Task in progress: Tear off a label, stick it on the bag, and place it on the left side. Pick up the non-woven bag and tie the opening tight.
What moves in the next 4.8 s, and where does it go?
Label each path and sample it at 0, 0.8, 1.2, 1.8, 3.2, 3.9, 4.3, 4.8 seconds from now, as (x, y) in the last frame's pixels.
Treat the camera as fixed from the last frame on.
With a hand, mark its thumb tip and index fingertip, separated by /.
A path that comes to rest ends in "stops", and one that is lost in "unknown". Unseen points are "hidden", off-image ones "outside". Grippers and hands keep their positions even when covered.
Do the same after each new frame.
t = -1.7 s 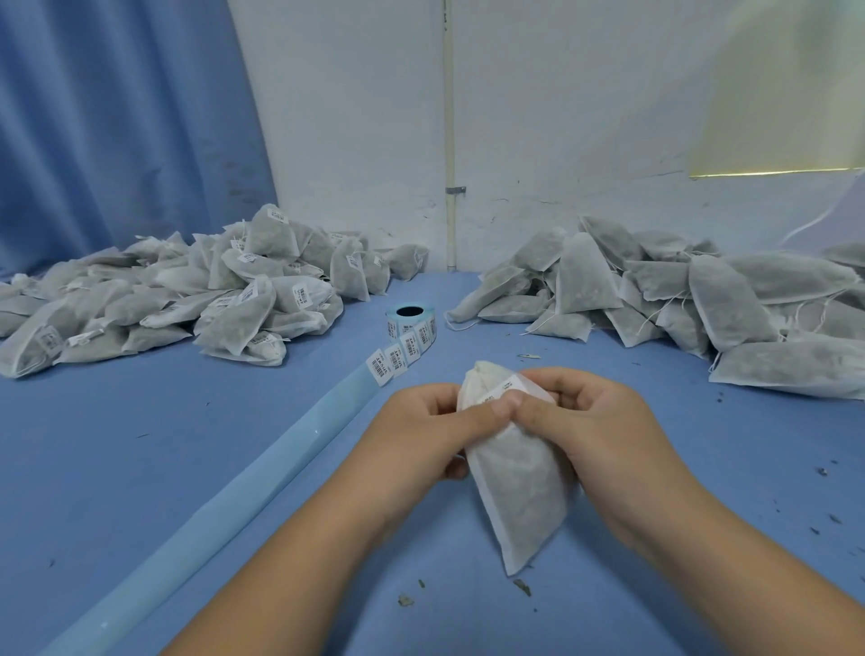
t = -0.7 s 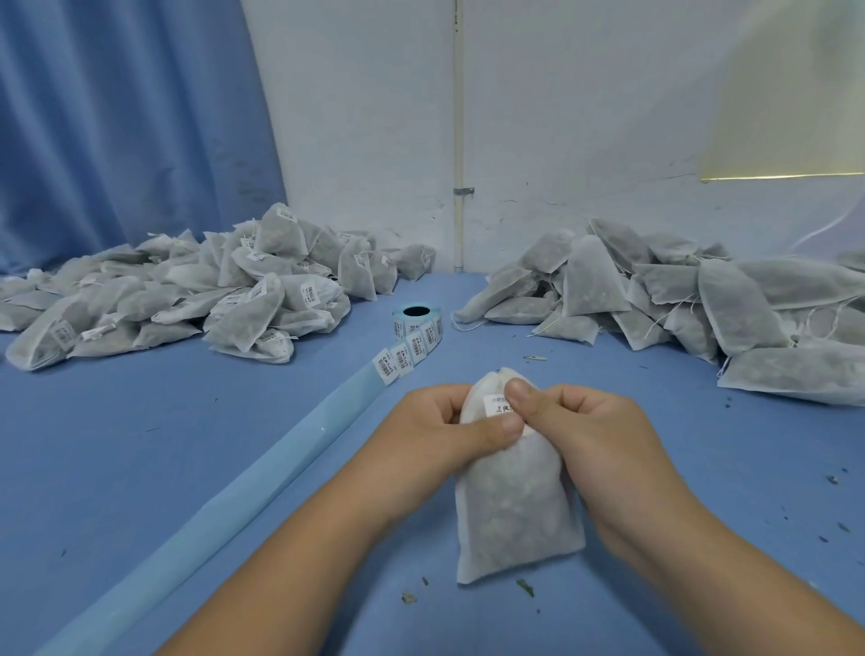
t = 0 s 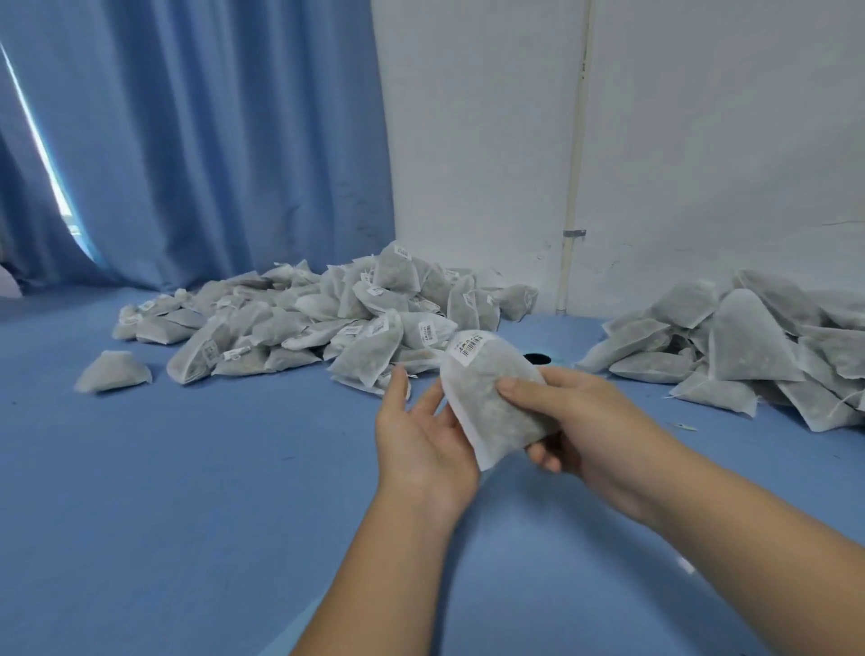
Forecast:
white non-woven filled bag: (493, 396) (309, 344) stops
white non-woven filled bag: (750, 341) (750, 341) (750, 341) (743, 339) (843, 482) (796, 539) (795, 543) outside
left hand: (409, 362)/(471, 366) (534, 407)/(544, 418) (664, 426)/(687, 420) (663, 434)/(677, 431) (731, 411)/(750, 421) (760, 476)/(843, 483) (783, 479)/(822, 476) outside
right hand: (492, 385)/(496, 404) (590, 437)/(568, 423) (742, 467)/(723, 455) (742, 339)/(752, 309) outside/(862, 485) outside (858, 527)/(863, 557) outside

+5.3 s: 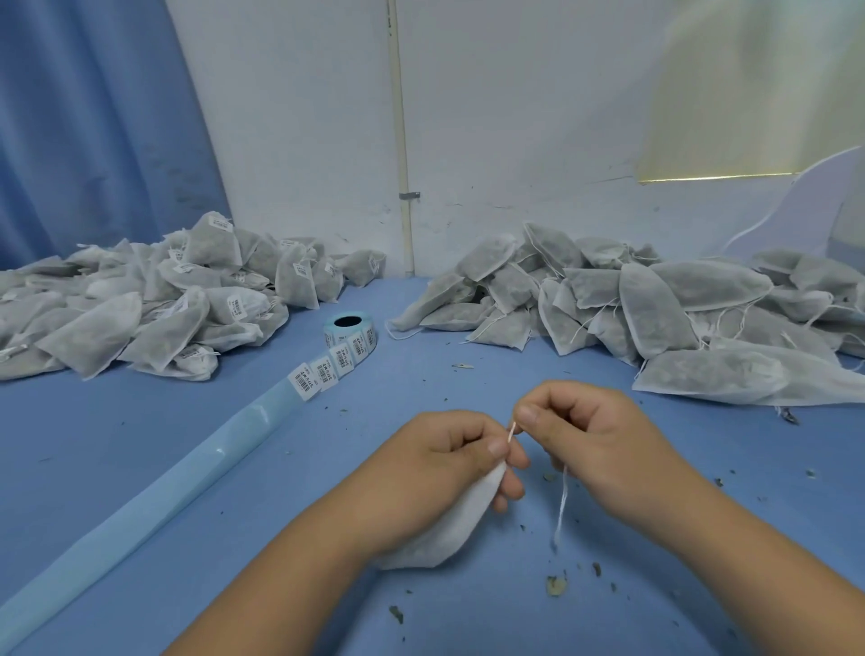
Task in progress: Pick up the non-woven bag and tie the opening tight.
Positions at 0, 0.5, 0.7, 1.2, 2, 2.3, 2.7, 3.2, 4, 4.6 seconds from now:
white non-woven filled bag: (453, 525) (421, 535) (425, 539) (404, 548) (421, 574) (414, 582) (416, 594) (418, 591) stops
left hand: (506, 440)/(525, 474) (504, 428)/(501, 471) (482, 418)/(518, 434) (494, 423)/(508, 438) (463, 434)/(459, 442) (485, 462)/(474, 473) (493, 467)/(484, 483) (500, 462)/(503, 479) (516, 451)/(511, 468) (518, 462)/(513, 488)
right hand: (512, 410)/(514, 438) (514, 403)/(514, 425) (516, 400)/(521, 424) (520, 422)/(522, 443) (483, 446)/(492, 474) (487, 455)/(493, 471) (494, 470)/(497, 484) (515, 473)/(507, 482) (533, 477)/(527, 487) (526, 468)/(522, 478)

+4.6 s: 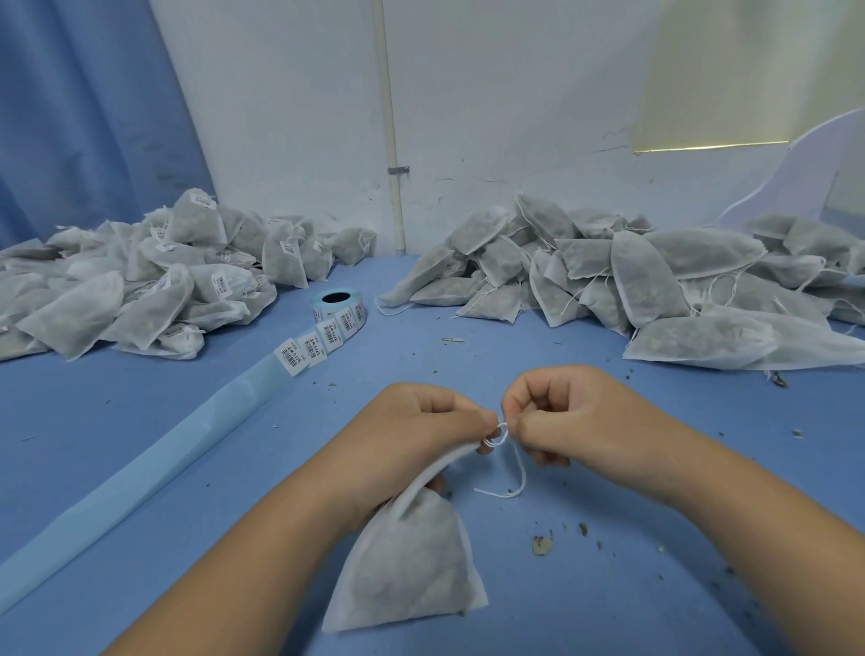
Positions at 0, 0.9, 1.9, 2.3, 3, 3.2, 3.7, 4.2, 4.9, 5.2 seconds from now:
white non-woven filled bag: (408, 555) (414, 542) (419, 548) (430, 546) (436, 540) (429, 536) (430, 534) (411, 519) (492, 437) (522, 487)
left hand: (502, 423)/(498, 450) (478, 390)/(477, 415) (491, 400)/(478, 430) (481, 388)/(477, 423) (484, 386)/(489, 415) (482, 381)/(486, 406) (498, 383)/(507, 404) (484, 392)/(482, 410) (516, 460)/(506, 355) (527, 427)/(543, 423)
right hand: (513, 431)/(507, 440) (486, 400)/(478, 411) (485, 408)/(486, 423) (485, 409)/(488, 418) (488, 401)/(492, 424) (511, 383)/(513, 398) (540, 342)/(560, 359) (541, 336)/(547, 349) (615, 291)/(623, 301) (616, 290)/(641, 303)

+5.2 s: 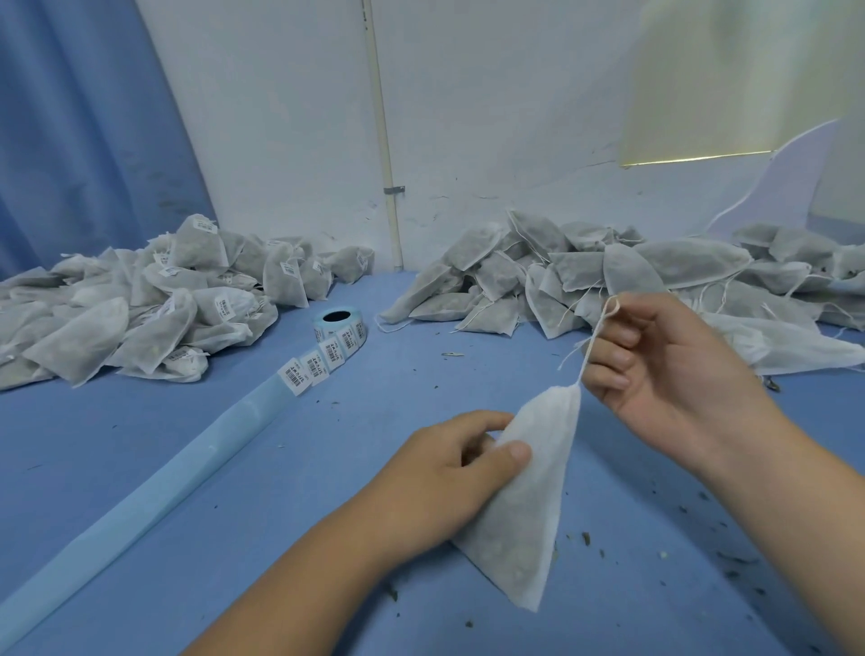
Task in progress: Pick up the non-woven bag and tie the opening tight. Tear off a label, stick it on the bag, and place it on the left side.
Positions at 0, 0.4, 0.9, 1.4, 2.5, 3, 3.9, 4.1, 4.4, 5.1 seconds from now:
white non-woven filled bag: (524, 498) (500, 467) (474, 444) (283, 376) (271, 397) (343, 404) (455, 428) (449, 431) (444, 428) (451, 434)
white barcode label: (295, 376) (295, 376) (295, 376) hidden hidden (346, 289) (491, 355) (460, 387) (459, 381) (461, 389)
left hand: (527, 439)/(542, 434) (501, 408)/(480, 441) (471, 387)/(482, 420) (253, 355)/(267, 356) (254, 383)/(275, 381) (309, 364)/(325, 373) (442, 397)/(450, 397) (445, 404)/(450, 407) (458, 404)/(461, 406) (456, 408)/(462, 404)
right hand: (606, 304)/(630, 316) (514, 397)/(524, 409) (492, 429)/(457, 416) (409, 459)/(382, 455) (314, 381)/(308, 380) (353, 308)/(345, 320) (507, 363)/(506, 358) (474, 391)/(478, 382) (460, 401)/(459, 392) (476, 390)/(473, 379)

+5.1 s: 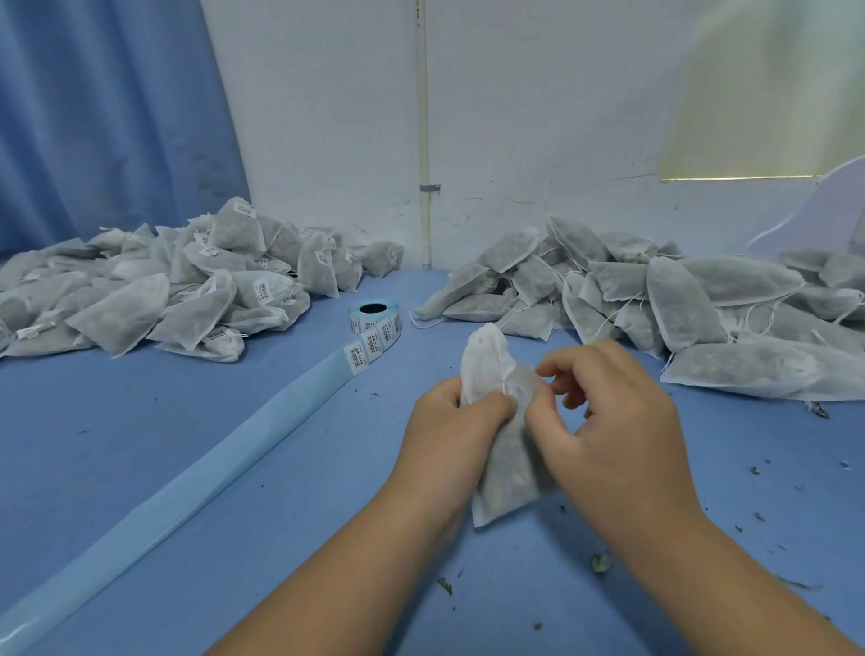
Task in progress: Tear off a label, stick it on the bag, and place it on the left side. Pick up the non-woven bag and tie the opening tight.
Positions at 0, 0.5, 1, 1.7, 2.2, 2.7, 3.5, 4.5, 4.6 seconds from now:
white non-woven filled bag: (503, 433) (501, 433) (497, 442) (492, 424) (354, 339) (240, 254) stops
white non-woven filled bag: (451, 291) (451, 291) (451, 291) (451, 291) (451, 291) (451, 291) (447, 289) (498, 373) (482, 393)
white barcode label: (522, 388) (510, 387) (496, 400) (487, 372) (336, 307) (263, 249) stops
left hand: (512, 407)/(515, 404) (518, 403)/(528, 409) (497, 381)/(519, 402) (487, 383)/(498, 385) (313, 341)/(364, 334) (354, 338)/(393, 355) (395, 361)/(412, 361) (493, 412)/(498, 355) (479, 409)/(491, 387)
right hand: (538, 391)/(539, 379) (518, 407)/(510, 400) (506, 411)/(496, 399) (509, 386)/(494, 417) (337, 319)/(336, 321) (421, 339)/(404, 332) (440, 308)/(448, 287) (512, 386)/(484, 384) (522, 353)/(479, 378)

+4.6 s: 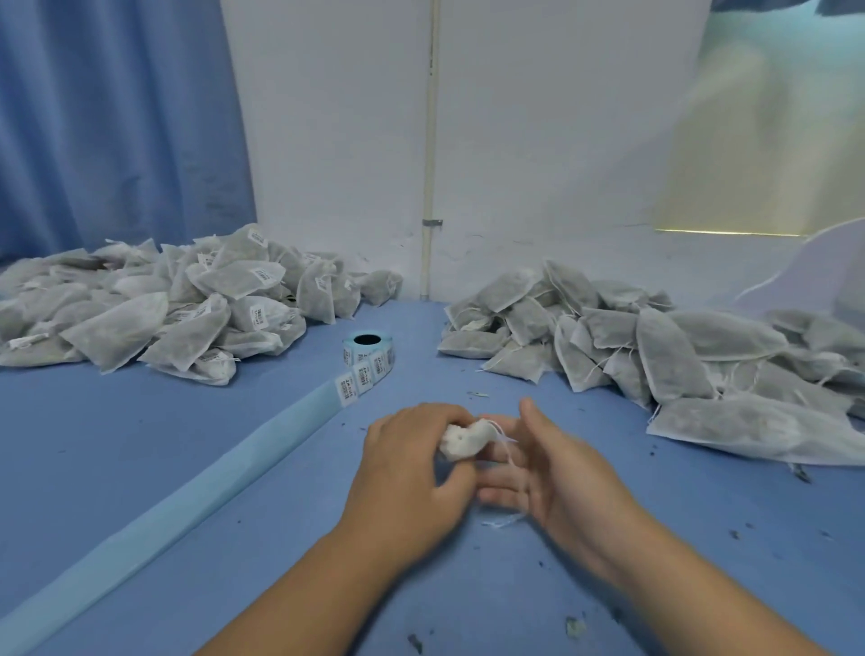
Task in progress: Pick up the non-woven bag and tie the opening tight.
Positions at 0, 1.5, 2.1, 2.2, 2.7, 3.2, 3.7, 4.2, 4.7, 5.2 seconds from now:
white non-woven filled bag: (468, 440) (500, 530) (478, 485) (473, 538) (484, 577) (479, 581) (477, 584) (476, 581) (471, 585) (452, 598)
left hand: (464, 457)/(477, 435) (511, 442)/(526, 462) (522, 471)/(509, 497) (516, 464)/(519, 497) (483, 441)/(473, 452) (496, 445)/(489, 468) (497, 451)/(495, 478) (510, 469)/(498, 489) (505, 479)/(499, 499) (510, 461)/(492, 481)
right hand: (510, 402)/(466, 423) (512, 413)/(502, 438) (518, 433)/(530, 469) (514, 433)/(528, 470) (510, 443)/(513, 460) (490, 452)/(502, 469) (500, 462)/(498, 476) (498, 474)/(501, 490) (503, 492)/(504, 507) (509, 484)/(508, 495)

